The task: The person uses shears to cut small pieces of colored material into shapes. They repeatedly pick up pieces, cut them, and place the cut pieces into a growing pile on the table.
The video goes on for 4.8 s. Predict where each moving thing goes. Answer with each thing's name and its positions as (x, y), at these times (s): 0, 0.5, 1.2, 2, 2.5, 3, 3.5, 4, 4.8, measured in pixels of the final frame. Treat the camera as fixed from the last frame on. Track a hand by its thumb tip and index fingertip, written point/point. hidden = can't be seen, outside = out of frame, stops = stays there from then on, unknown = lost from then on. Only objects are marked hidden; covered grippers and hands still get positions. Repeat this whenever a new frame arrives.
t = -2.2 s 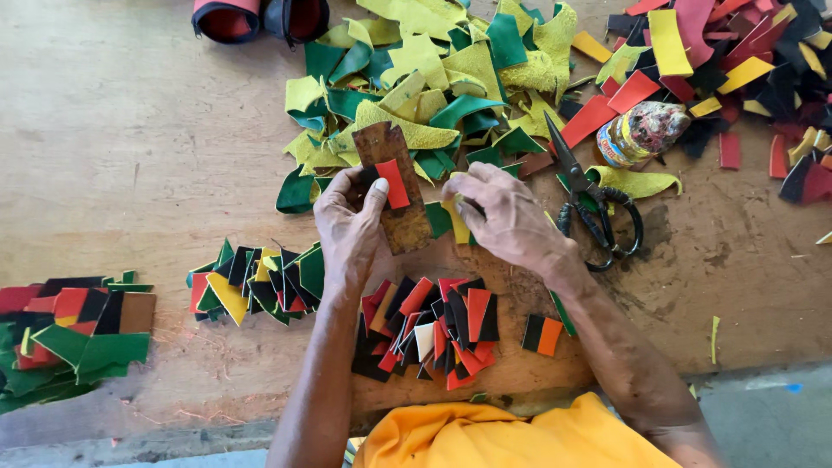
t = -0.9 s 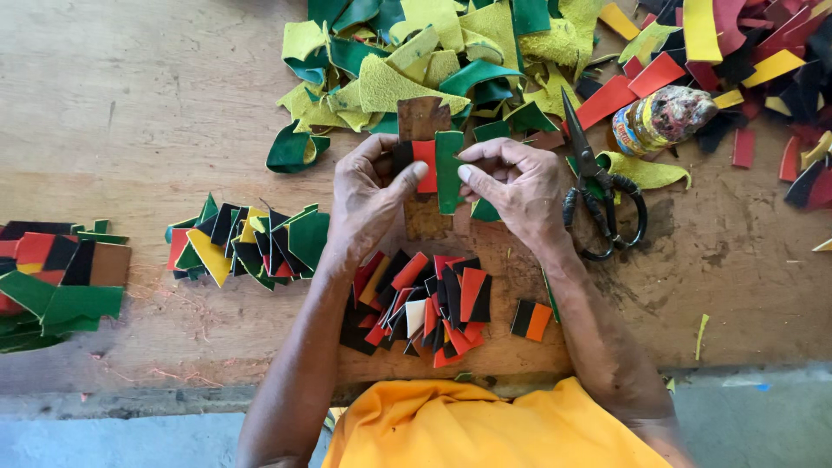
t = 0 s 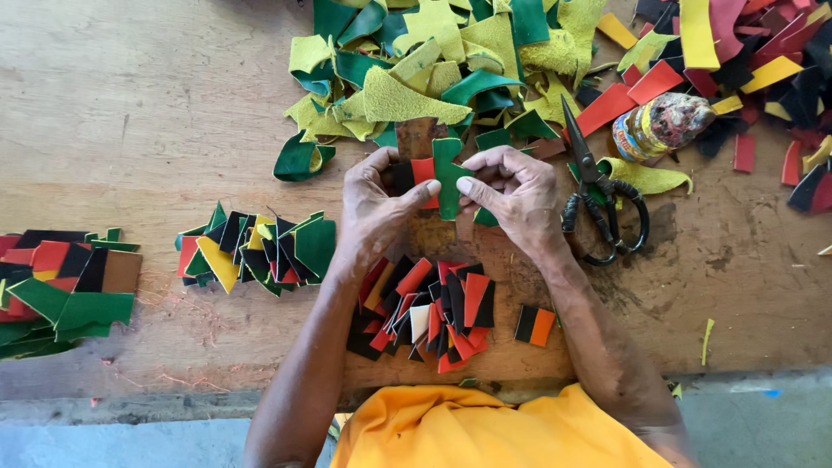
black and red rectangular leather piece: (416, 179) (418, 179) (416, 179) (387, 187) (324, 246) (316, 250) hidden hidden hidden
notched green leather piece: (449, 178) (454, 171) (451, 171) (453, 163) (351, 252) (328, 246) stops
left hand: (437, 185)/(424, 163) (438, 185)/(425, 165) (436, 182)/(406, 158) (378, 187)/(368, 175) (312, 237)/(302, 229) (302, 221)/(296, 207) (389, 192)/(387, 180) (422, 186)/(420, 175) (435, 196)/(429, 184)
right hand: (462, 180)/(464, 165) (468, 178)/(471, 161) (498, 152)/(480, 152) (469, 171)/(472, 157) (362, 237)/(342, 233) (344, 216)/(343, 201) (714, 387)/(657, 461) (532, 288)/(536, 285) (498, 281)/(494, 270)

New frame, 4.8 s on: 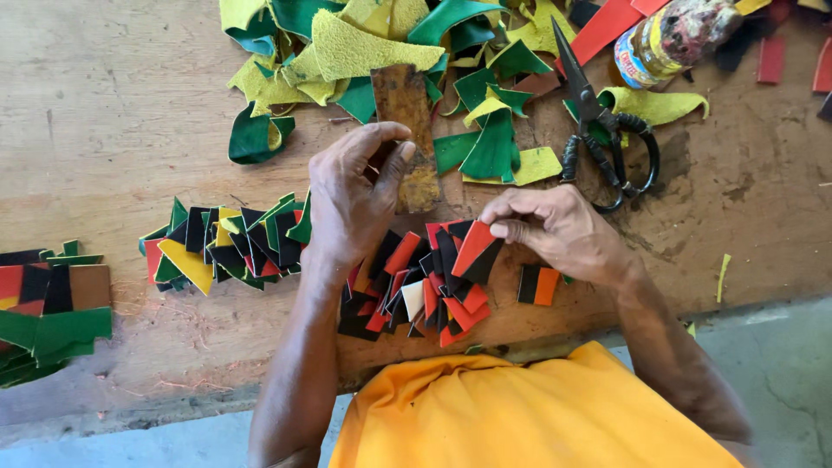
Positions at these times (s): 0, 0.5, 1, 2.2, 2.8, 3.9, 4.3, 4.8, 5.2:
rusty rectangular plate: (406, 138) (406, 138) (406, 138) (406, 138) (409, 132) (423, 135) (427, 138) (317, 91) (317, 97)
black and red tapered leather piece: (477, 251) (455, 181) (443, 95) (416, 121) (412, 128) (417, 137) (414, 142) (318, 97) (316, 108)
left hand: (412, 147)/(404, 134) (441, 178)/(437, 143) (363, 99)/(352, 86) (405, 135)/(399, 106) (401, 132)/(400, 105) (407, 141)/(398, 113) (412, 145)/(399, 118) (313, 112)/(300, 89) (314, 117)/(294, 94)
right hand: (493, 233)/(487, 222) (482, 128)/(459, 121) (466, 106)/(461, 76) (452, 114)/(453, 112) (443, 125)/(447, 102) (447, 130)/(441, 104) (444, 133)/(441, 106) (588, 28)/(570, 29) (573, 40)/(567, 33)

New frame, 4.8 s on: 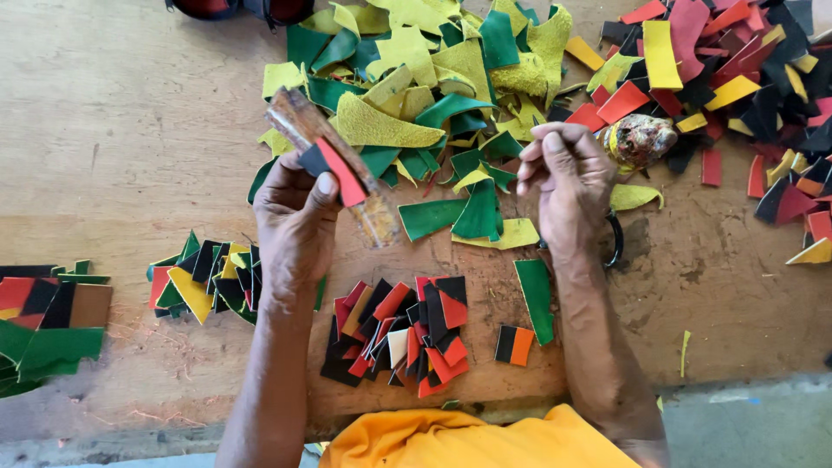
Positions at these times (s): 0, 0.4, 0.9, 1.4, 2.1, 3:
rusty rectangular plate: (335, 169) (335, 172) (358, 172) (374, 177) (432, 197) (426, 207)
black and red tapered leather piece: (333, 169) (329, 177) (345, 179) (355, 181) (403, 200) (405, 206)
small brown leather piece: (522, 166) (522, 166) (522, 166) (522, 166) (515, 165) (506, 204)
left hand: (326, 179)/(317, 159) (326, 182)/(312, 162) (342, 186)/(328, 162) (349, 187)/(340, 164) (403, 202)/(392, 181) (406, 205)/(395, 183)
right hand: (553, 136)/(540, 135) (543, 142)/(539, 137) (485, 230)/(508, 172) (484, 252)/(492, 235) (533, 181)/(536, 162) (496, 215)/(494, 197)

